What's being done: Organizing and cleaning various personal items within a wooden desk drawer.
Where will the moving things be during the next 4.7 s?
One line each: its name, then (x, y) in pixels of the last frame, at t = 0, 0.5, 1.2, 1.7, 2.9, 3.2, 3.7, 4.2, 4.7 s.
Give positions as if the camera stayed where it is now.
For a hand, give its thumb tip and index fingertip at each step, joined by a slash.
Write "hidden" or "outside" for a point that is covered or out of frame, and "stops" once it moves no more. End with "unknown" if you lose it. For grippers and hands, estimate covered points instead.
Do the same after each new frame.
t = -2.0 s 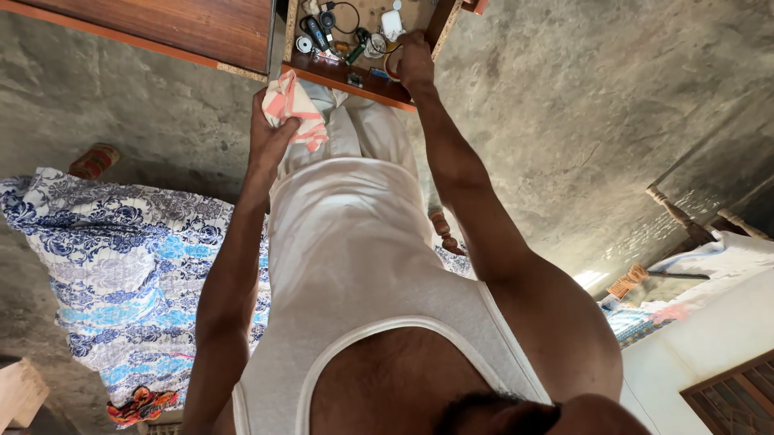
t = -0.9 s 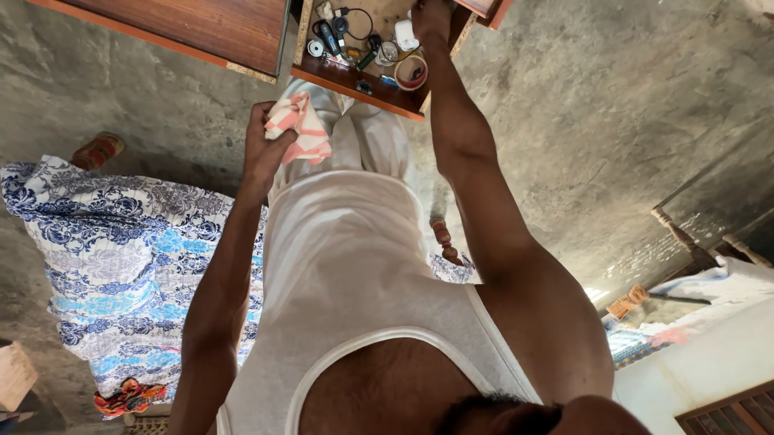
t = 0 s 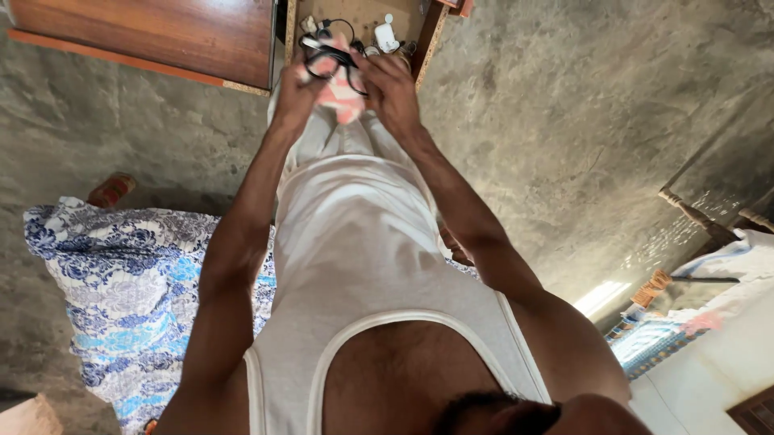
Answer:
pink and white striped cloth: (341, 87) (326, 74) (350, 122) (332, 86) (307, 71) (318, 87) (328, 84) (278, 63) (263, 85)
black-framed eyeglasses: (335, 63) (341, 62) (307, 60) (330, 36) (346, 53) (344, 58) (345, 52) (429, 14) hidden
left hand: (332, 73)/(329, 50) (320, 68)/(321, 44) (349, 106)/(356, 92) (329, 77)/(308, 35) (298, 63)/(303, 47) (307, 76)/(315, 65) (316, 72)/(331, 56) (272, 62)/(253, 29) (258, 84)/(236, 65)
right hand: (369, 81)/(355, 50) (378, 75)/(366, 50) (342, 71)/(337, 45) (354, 56)/(359, 26) (380, 69)/(379, 43) (381, 72)/(376, 43) (376, 68)/(375, 42) (439, 14)/(442, 13) outside

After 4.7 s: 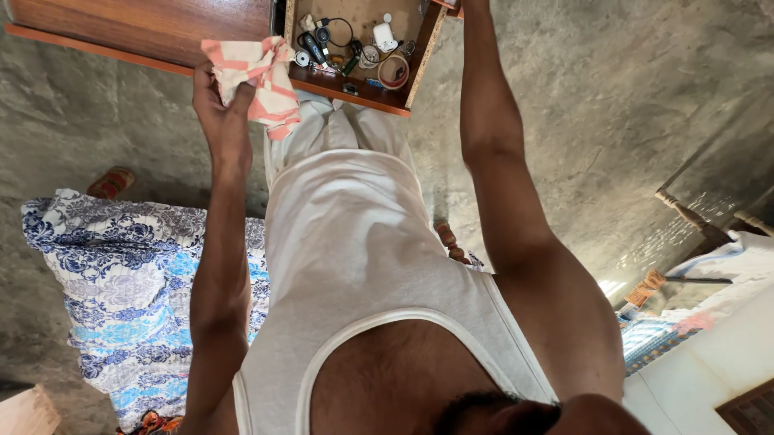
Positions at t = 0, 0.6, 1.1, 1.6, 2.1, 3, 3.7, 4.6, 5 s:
pink and white striped cloth: (258, 81) (252, 98) (256, 98) (255, 91) (237, 92) (247, 97) (248, 96) (244, 87) (247, 85)
left hand: (253, 80)/(231, 61) (247, 97)/(230, 85) (249, 94)/(232, 80) (249, 89)/(231, 71) (227, 96)/(208, 73) (237, 96)/(227, 78) (237, 98)/(224, 80) (234, 88)/(219, 63) (236, 84)/(225, 65)
right hand: outside (378, 87)/(369, 74) (381, 19)/(382, 15) unknown

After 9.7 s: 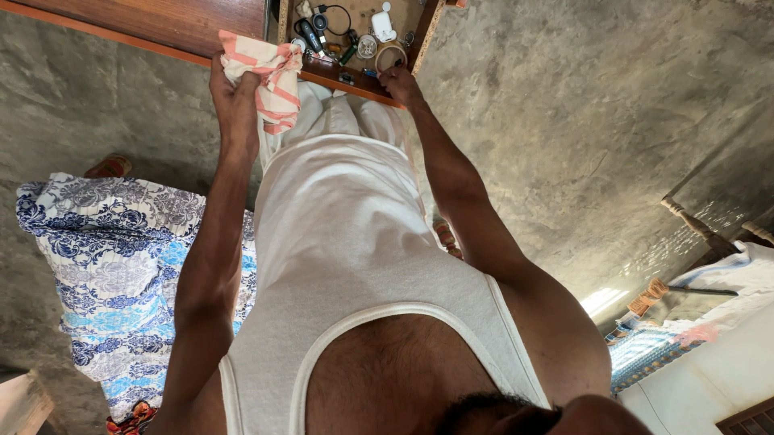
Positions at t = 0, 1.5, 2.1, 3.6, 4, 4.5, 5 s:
left hand: (255, 75)/(246, 57) (257, 76)/(249, 59) (258, 77)/(250, 61) (257, 78)/(248, 61) (257, 79)/(247, 60) (255, 86)/(246, 65) (251, 92)/(242, 74)

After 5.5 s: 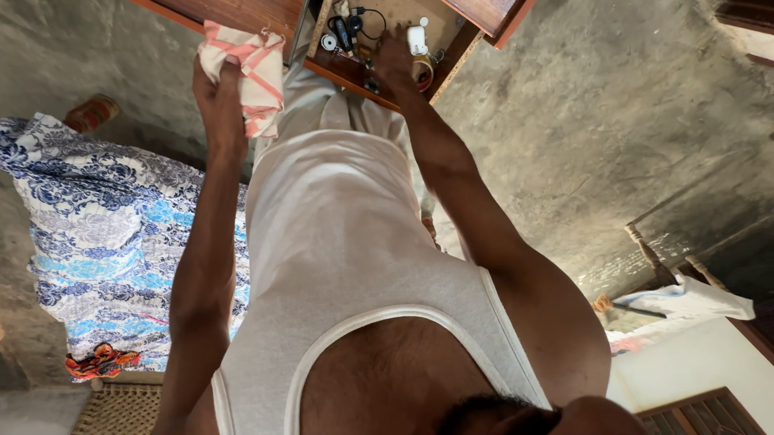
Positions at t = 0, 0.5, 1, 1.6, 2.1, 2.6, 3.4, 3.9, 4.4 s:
pink and white striped cloth: (248, 73) (256, 77) (251, 78) (247, 78) (243, 84) (243, 86) (264, 78) (259, 72) (266, 72)
white earbuds case: (416, 39) (416, 39) (416, 39) (411, 3) outside outside (433, 12) hidden hidden
left hand: (234, 60)/(229, 42) (242, 64)/(233, 47) (238, 64)/(232, 50) (235, 64)/(229, 51) (229, 71)/(222, 57) (229, 74)/(224, 61) (251, 64)/(239, 40) (246, 56)/(234, 33) (256, 62)/(245, 40)
right hand: (375, 50)/(382, 32) (420, 51)/(442, 35) (420, 59)/(436, 50) (412, 38)/(423, 39) (406, 20)/(417, 25) (403, 17)/(410, 23) outside unknown

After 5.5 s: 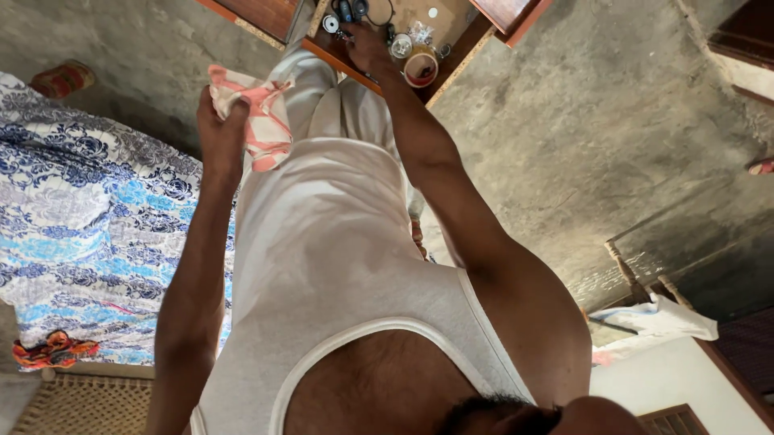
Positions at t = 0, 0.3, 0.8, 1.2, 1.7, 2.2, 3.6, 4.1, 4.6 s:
pink and white striped cloth: (256, 114) (259, 125) (255, 135) (258, 90) (303, 88) (278, 75) (249, 58) (288, 59) (273, 64)
small black mobile phone: (345, 12) (345, 12) (350, 5) (354, 17) (324, 43) hidden hidden hidden hidden
small round white cap: (330, 23) (330, 23) (330, 23) (330, 23) (330, 23) (330, 23) outside outside (187, 48)
left hand: (244, 103)/(237, 86) (245, 115)/(238, 104) (241, 126)/(235, 116) (250, 83)/(244, 70) (308, 77)/(311, 69) (273, 67)/(273, 48) (243, 48)/(244, 37) (289, 41)/(294, 25) (268, 48)/(276, 37)
right hand: (350, 43)/(343, 22) (343, 36)/(340, 6) (353, 24)/outside (356, 15)/outside (324, 44)/(323, 18) outside (323, 3)/outside (309, 35)/(308, 8) (288, 44)/(284, 11)

